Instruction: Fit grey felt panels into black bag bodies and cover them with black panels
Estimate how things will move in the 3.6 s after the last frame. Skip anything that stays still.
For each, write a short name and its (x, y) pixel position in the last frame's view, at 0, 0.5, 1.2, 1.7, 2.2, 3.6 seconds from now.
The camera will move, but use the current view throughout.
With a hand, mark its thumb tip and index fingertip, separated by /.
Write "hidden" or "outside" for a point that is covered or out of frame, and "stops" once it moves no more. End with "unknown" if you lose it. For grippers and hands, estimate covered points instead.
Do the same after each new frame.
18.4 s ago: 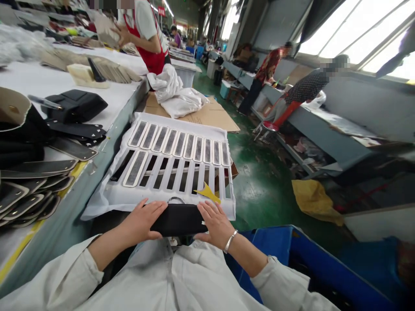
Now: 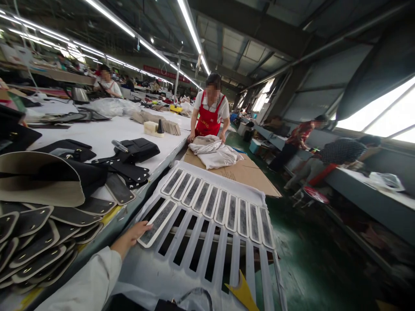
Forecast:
black bag body with beige lining: (152, 305) (152, 305) (152, 305) (152, 305) (152, 305) outside
grey felt panel with black lining: (158, 223) (157, 230) (151, 243) outside outside outside
left hand: (156, 223)/(154, 228) (150, 241)/(153, 234) (142, 249)/(153, 239) outside outside outside

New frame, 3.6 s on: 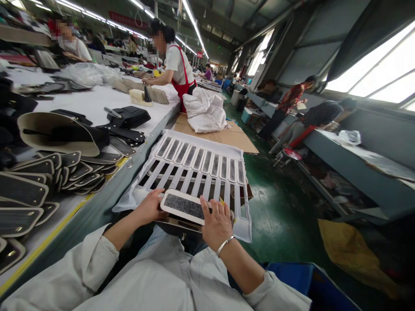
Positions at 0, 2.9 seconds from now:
grey felt panel with black lining: (185, 206) (189, 217)
left hand: (166, 212)/(167, 202) (190, 240)/(206, 219)
right hand: (204, 221)/(202, 196) (225, 219)/(216, 218)

